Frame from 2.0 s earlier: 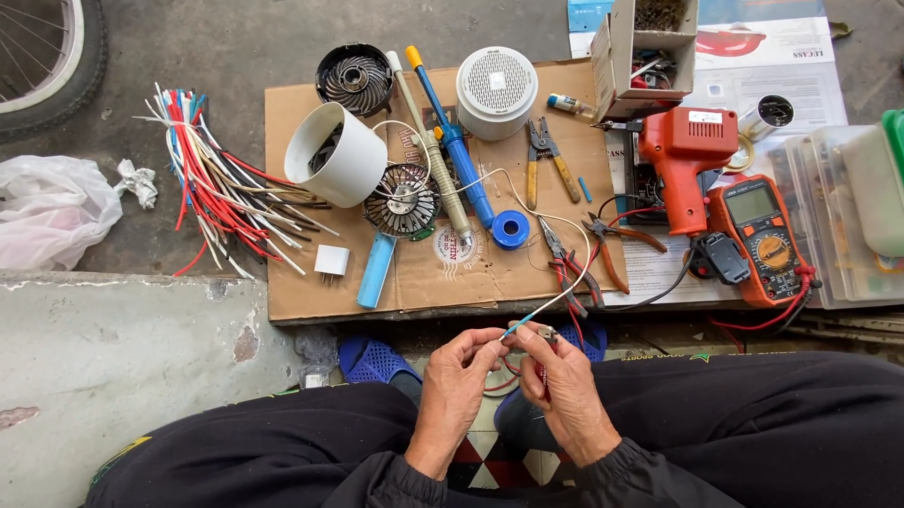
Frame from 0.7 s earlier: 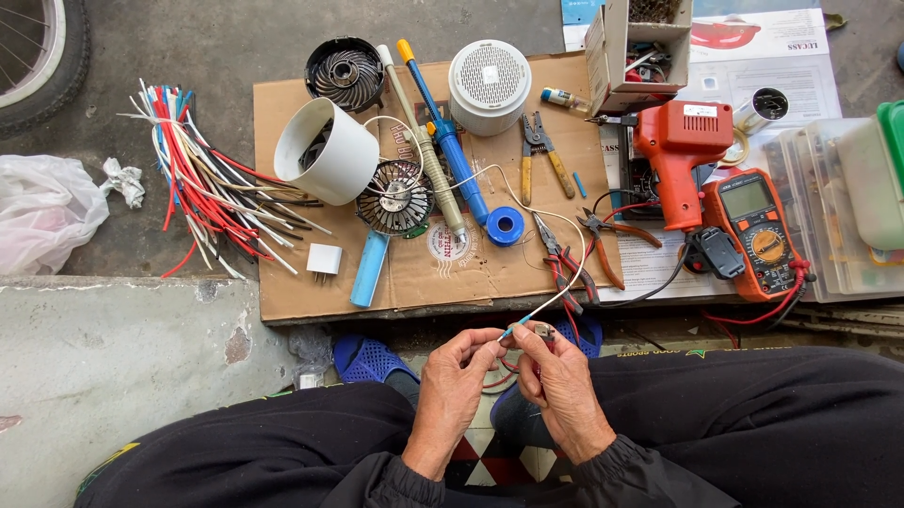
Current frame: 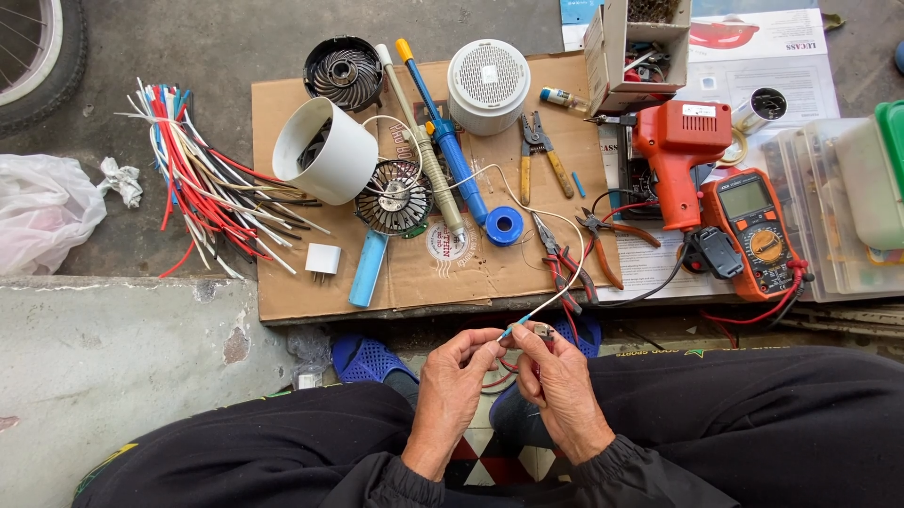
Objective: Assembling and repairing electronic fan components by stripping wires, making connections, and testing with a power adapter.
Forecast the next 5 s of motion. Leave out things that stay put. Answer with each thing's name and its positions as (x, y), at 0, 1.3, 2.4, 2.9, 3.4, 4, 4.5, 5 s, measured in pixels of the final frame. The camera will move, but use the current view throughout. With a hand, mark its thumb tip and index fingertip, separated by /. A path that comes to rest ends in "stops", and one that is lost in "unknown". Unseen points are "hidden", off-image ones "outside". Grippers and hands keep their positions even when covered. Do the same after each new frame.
red lighter: (544, 339) (545, 368) (528, 359) (524, 357) (525, 355) (517, 355) (523, 354) (532, 350)
right hand: (517, 329)/(513, 339) (543, 327)/(532, 324) (526, 322)/(506, 321) (518, 320)/(509, 348) (518, 318)/(509, 347) (514, 329)/(510, 348) (519, 325)/(514, 345) (530, 323)/(526, 340)

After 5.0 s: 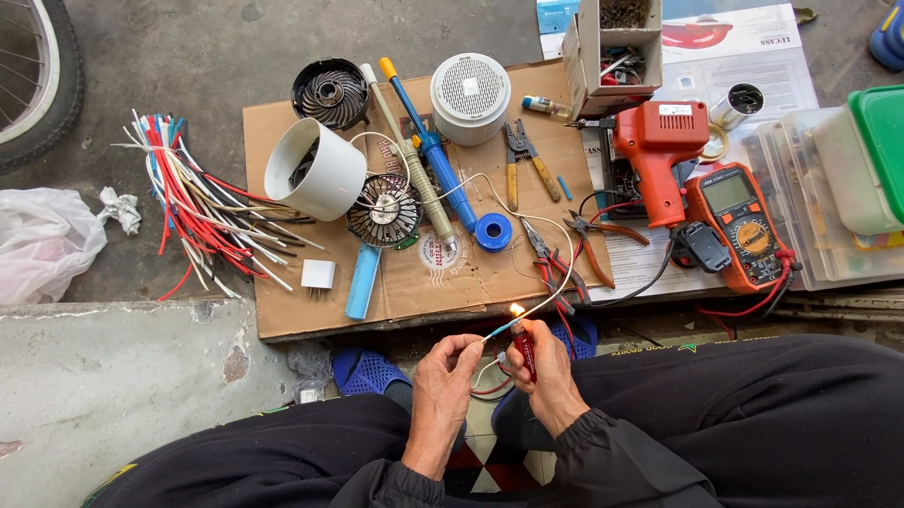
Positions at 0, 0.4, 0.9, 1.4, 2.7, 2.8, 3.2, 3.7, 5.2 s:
red lighter: (525, 353) (509, 360) (512, 361) (545, 345) hidden hidden (583, 351) (569, 362) (584, 168)
left hand: (478, 345)/(486, 344) (478, 344)/(486, 345) (479, 344)/(486, 345) (481, 350)/(488, 350) (564, 391)/(565, 399) (570, 390)/(571, 400) (574, 392)/(574, 402) (570, 393)/(571, 401) (538, 384)/(535, 385)
right hand: (522, 326)/(519, 343) (506, 335)/(502, 354) (509, 336)/(501, 351) (560, 320)/(543, 342) (585, 324)/(612, 374) (582, 335)/(623, 372) (588, 345)/(599, 362) (580, 350)/(589, 373) (564, 322)/(540, 340)

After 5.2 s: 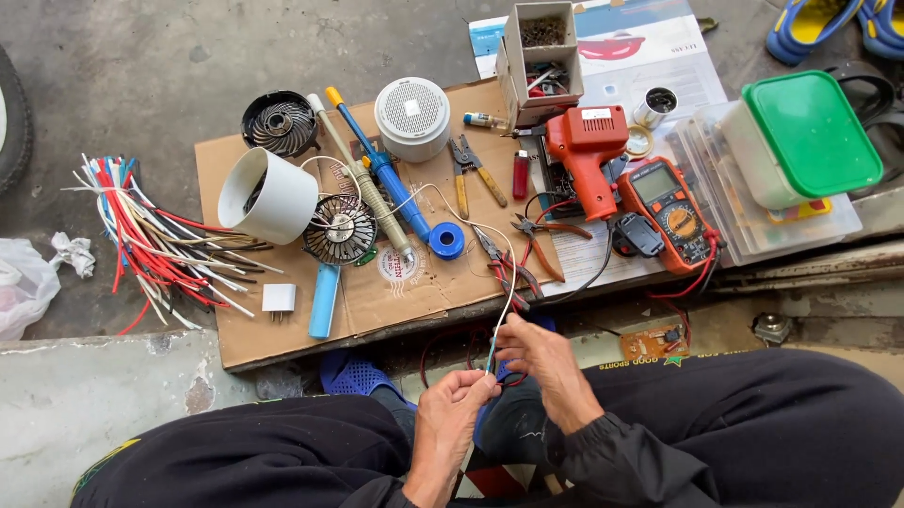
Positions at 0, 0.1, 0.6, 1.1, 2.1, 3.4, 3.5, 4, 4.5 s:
white USB cable with blue sleeve: (513, 279) (514, 281) (515, 279) (515, 272) (521, 277) (531, 272) stops
left hand: (494, 378)/(493, 380) (493, 379)/(494, 382) (499, 358)/(491, 348) (504, 353)/(502, 353) (503, 375)/(499, 370) (551, 337)/(558, 339) (560, 333)/(565, 337) (559, 337)/(560, 327) (563, 341)/(561, 329)
right hand: (511, 315)/(494, 336) (497, 319)/(480, 330) (493, 319)/(482, 328) (491, 319)/(479, 337) (507, 309)/(490, 321) (590, 333)/(546, 350) (576, 350)/(535, 367) (574, 371)/(556, 387) (568, 375)/(550, 388)

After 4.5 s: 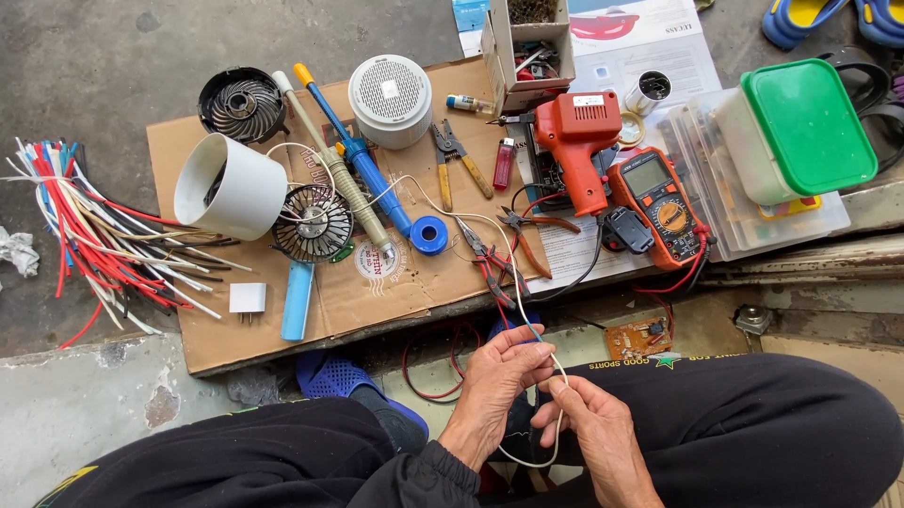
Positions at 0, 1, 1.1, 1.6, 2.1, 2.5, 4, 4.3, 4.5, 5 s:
white USB cable with blue sleeve: (514, 268) (509, 271) (510, 270) (510, 270) (511, 269) (508, 261) hidden hidden hidden (482, 303)
left hand: (548, 346)/(546, 331) (502, 323)/(526, 326) (501, 324)/(523, 326) (512, 332)/(520, 333) (512, 331)/(522, 336) (509, 328)/(515, 336) unknown
right hand: (552, 380)/(534, 392) (524, 354)/(508, 356) (525, 354)/(513, 359) (525, 356)/(515, 360) (525, 356)/(516, 359) (513, 361)/(506, 372) unknown

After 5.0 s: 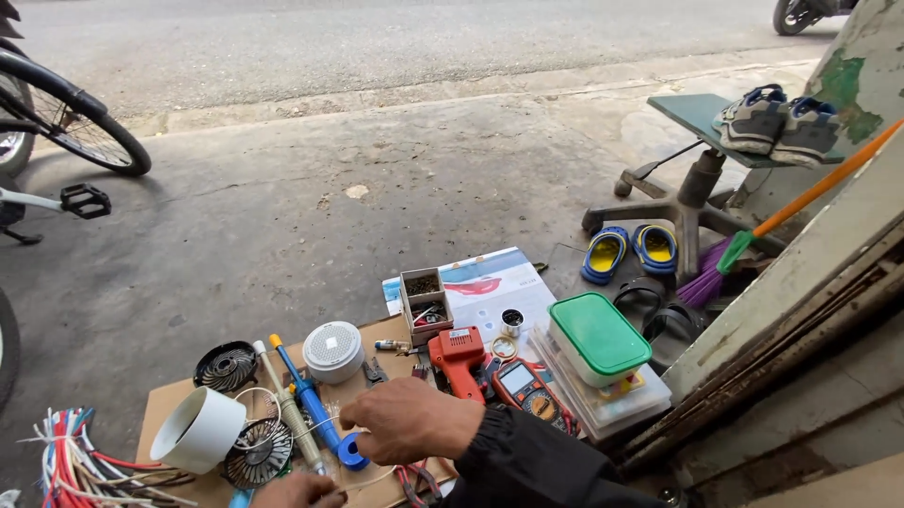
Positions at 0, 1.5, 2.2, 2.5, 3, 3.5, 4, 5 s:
white USB cable with blue sleeve: (364, 483) (239, 450) (318, 419) (326, 414) (292, 406) (303, 456) (310, 453) (356, 443)
left hand: (344, 490)/(339, 496) (245, 450)/(249, 464) (213, 437)/(219, 441) (153, 429)/(130, 442) outside/(260, 477) outside outside outside
right hand: (364, 438)/(351, 437) (273, 423)/(268, 418) (315, 464)/(328, 467) (341, 438)/(344, 439) (286, 441)/(280, 452) (337, 440)/(334, 430) outside outside

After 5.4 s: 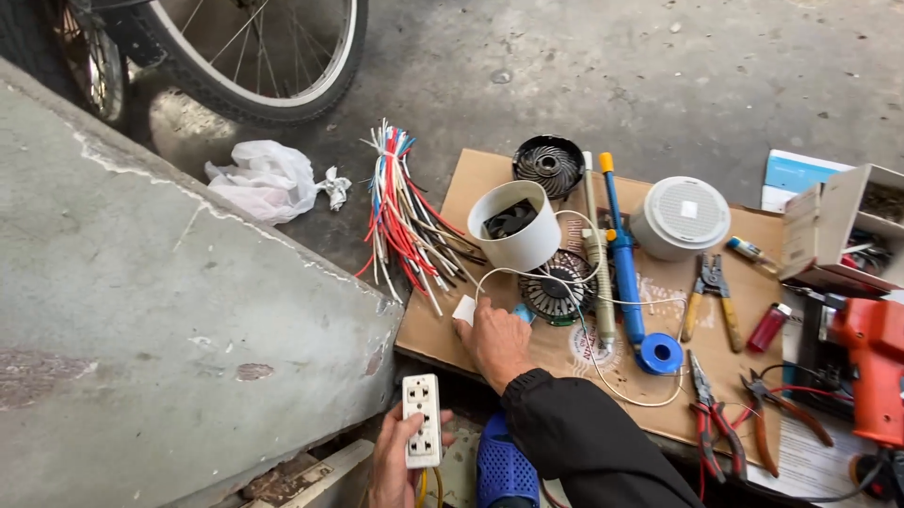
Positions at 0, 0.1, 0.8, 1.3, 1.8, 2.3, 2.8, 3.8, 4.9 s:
white USB cable with blue sleeve: (643, 404) (641, 403) (659, 454) (669, 461) (668, 460) (674, 460) (676, 467) (657, 463) (675, 475)
white USB power adapter: (465, 310) (462, 310) (498, 430) (497, 455) (497, 460) (501, 457) (452, 425) (478, 441) (477, 448)
white power strip with yellow cord: (421, 419) (413, 406) (460, 444) (474, 446) (482, 456) (496, 467) (444, 439) (444, 446) (448, 451)
left hand: (420, 415)/(421, 399) (405, 400)/(416, 383) (444, 409)/(469, 390) (457, 417)/(465, 392) (462, 420)/(483, 396) (470, 425)/(504, 445) (422, 410)/(458, 418) (438, 434)/(457, 406) (440, 444)/(451, 400)
right hand: (456, 323)/(487, 316) (455, 324)/(485, 316) (485, 442)/(495, 423) (495, 469)/(498, 426) (503, 480)/(497, 433) (557, 490)/outside outside (544, 456)/(533, 438) (527, 468)/(525, 451)

